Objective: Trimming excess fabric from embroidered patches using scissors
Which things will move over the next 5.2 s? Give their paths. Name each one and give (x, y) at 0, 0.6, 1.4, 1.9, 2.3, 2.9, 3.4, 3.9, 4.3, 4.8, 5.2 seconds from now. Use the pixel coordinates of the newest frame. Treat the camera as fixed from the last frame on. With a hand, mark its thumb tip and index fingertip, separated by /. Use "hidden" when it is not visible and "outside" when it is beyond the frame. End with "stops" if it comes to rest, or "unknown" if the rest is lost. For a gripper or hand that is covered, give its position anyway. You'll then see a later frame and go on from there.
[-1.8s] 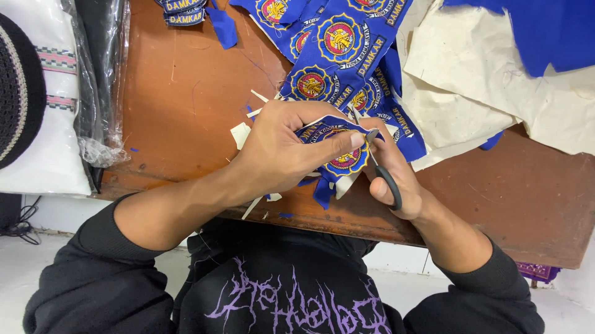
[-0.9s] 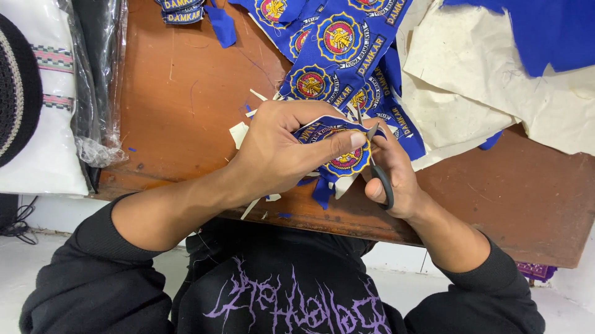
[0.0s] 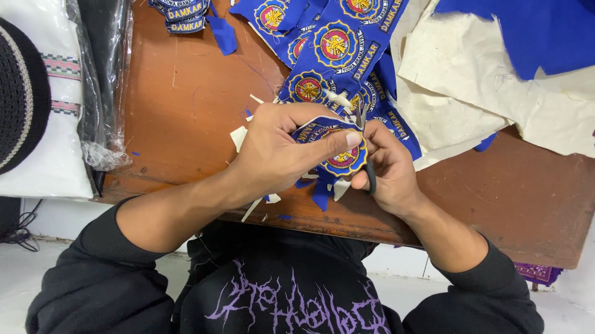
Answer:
black-handled scissors: (364, 147) (402, 111) (380, 128) (398, 127) (407, 117) (419, 108) (419, 108) (413, 109) (400, 110) (379, 120) (412, 123)
blue embroidered DAMKAR patch: (333, 145) (334, 126) (340, 131) (345, 129) (349, 108) (357, 111) (365, 109) (354, 107) (337, 85) (329, 79) (321, 79)
left hand: (358, 135)/(338, 150) (350, 119)/(351, 120) (355, 128)/(355, 125) (344, 97)/(351, 109) (357, 123)/(355, 106) (357, 115)/(357, 114) (371, 137)/(370, 127) (370, 132)/(367, 118) (350, 105)/(346, 96) (347, 108)/(341, 102) (341, 104)/(334, 102)
right hand: (354, 181)/(359, 151) (375, 129)/(384, 110) (351, 143)/(371, 111) (355, 144)/(377, 115) (365, 131)/(390, 104) (382, 119)/(400, 97) (383, 125)/(391, 102) (376, 119)/(396, 98) (361, 131)/(380, 100) (363, 144)/(374, 117) (409, 155)/(399, 113)

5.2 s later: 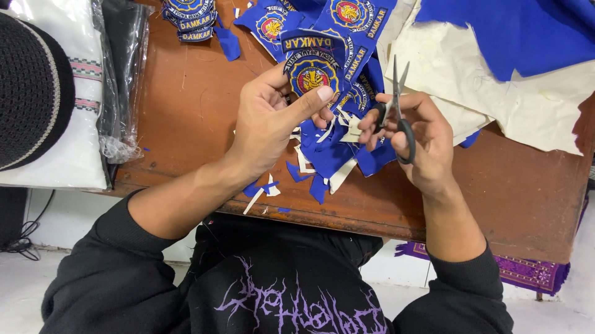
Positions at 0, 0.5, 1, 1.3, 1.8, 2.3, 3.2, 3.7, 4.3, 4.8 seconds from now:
black-handled scissors: (395, 111) (366, 123) (364, 128) (359, 137) stops
blue embroidered DAMKAR patch: (313, 71) (310, 69) (318, 66) (329, 78) (331, 77) (333, 82) stops
left hand: (331, 92)/(325, 91) (329, 93)/(326, 94) (331, 95)/(327, 94) (341, 104)/(336, 106) (337, 103)/(328, 122) (341, 106)/(331, 125) stops
right hand: (393, 139)/(384, 105) (364, 144)/(363, 115) (368, 157)/(356, 120) (363, 164)/(353, 126) (365, 164)/(349, 115) (367, 162)/(348, 118) (370, 162)/(343, 135) (370, 164)/(349, 123) (368, 162)/(344, 124) (363, 161)/(345, 118)

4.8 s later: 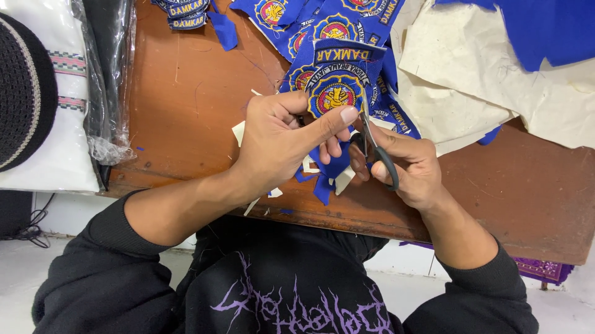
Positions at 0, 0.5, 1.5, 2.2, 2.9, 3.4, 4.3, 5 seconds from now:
blue embroidered DAMKAR patch: (339, 82) (334, 86) (333, 94) (329, 95) (328, 92) (328, 101) (330, 107) (330, 110)
left hand: (352, 109)/(343, 130) (352, 111)/(340, 130) (351, 118)/(338, 138) (350, 115)/(336, 138) (348, 112)/(336, 132) (346, 112)/(334, 130) (347, 115)/(322, 147) (348, 117)/(331, 139)
right hand: (374, 168)/(354, 118) (369, 169)/(348, 124) (366, 172)/(343, 154) (362, 172)/(340, 148) (362, 168)/(340, 147) (364, 169)/(345, 156) (363, 171)/(343, 131) (369, 171)/(340, 147)

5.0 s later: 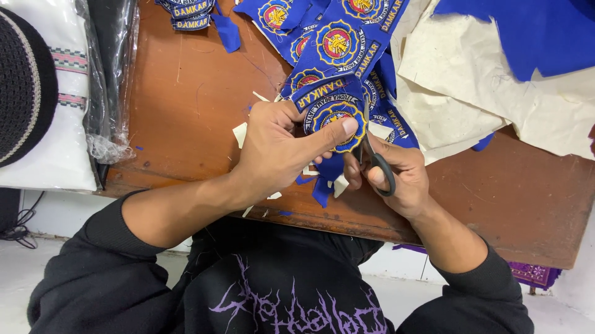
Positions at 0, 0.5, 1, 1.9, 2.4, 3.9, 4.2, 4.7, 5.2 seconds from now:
right hand: (370, 174)/(341, 150) (369, 174)/(346, 160) (367, 176)/(341, 154) (375, 181)/(357, 177) (375, 181)/(368, 185) (376, 179)/(348, 144) (376, 179)/(346, 151) (376, 177)/(349, 169) (375, 177)/(356, 173)

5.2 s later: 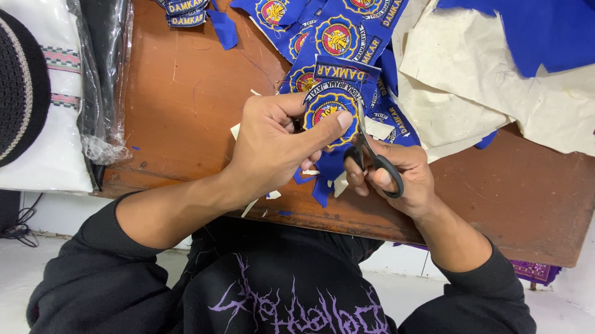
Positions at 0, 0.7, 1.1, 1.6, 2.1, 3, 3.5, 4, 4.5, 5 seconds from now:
blue embroidered DAMKAR patch: (337, 104) (336, 108) (334, 110) (333, 115) stops
left hand: (346, 116)/(330, 138) (348, 118)/(333, 138) (348, 120)/(329, 143) (348, 123)/(314, 150) (348, 125)/(304, 152) (351, 125)/(303, 155) (346, 119)/(348, 114) (345, 116)/(347, 119) (346, 116)/(343, 131) (346, 115)/(343, 130)
right hand: (376, 178)/(356, 174) (375, 179)/(342, 152) (375, 180)/(347, 162) (375, 180)/(347, 164) (377, 180)/(343, 151) (370, 178)/(360, 177) (368, 176)/(341, 153) (367, 179)/(339, 151) (368, 180)/(342, 164) (367, 178)/(339, 160)

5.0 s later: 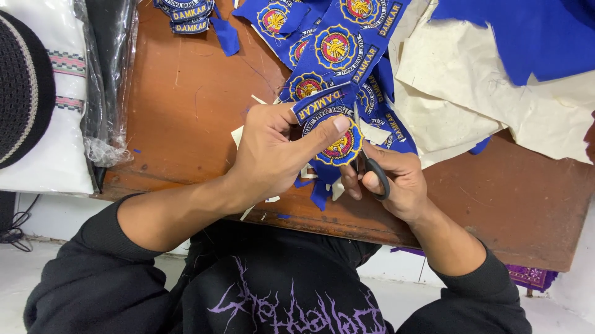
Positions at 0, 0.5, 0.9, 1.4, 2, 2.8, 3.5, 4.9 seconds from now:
blue embroidered DAMKAR patch: (329, 122) (332, 126) (331, 125) (332, 126) (334, 129) (333, 131) (325, 104) (330, 110)
left hand: (344, 119)/(342, 133) (347, 122)/(313, 155) (346, 122)/(324, 153) (347, 123)/(320, 155) (349, 127)/(308, 157) (348, 128)/(317, 155) (342, 109)/(342, 104) (344, 115)/(344, 98)
right hand: (364, 180)/(337, 163) (368, 182)/(337, 159) (367, 180)/(336, 158) (367, 182)/(340, 162) (368, 181)/(339, 158) (369, 183)/(340, 151) (375, 182)/(341, 141) (374, 178)/(350, 128)

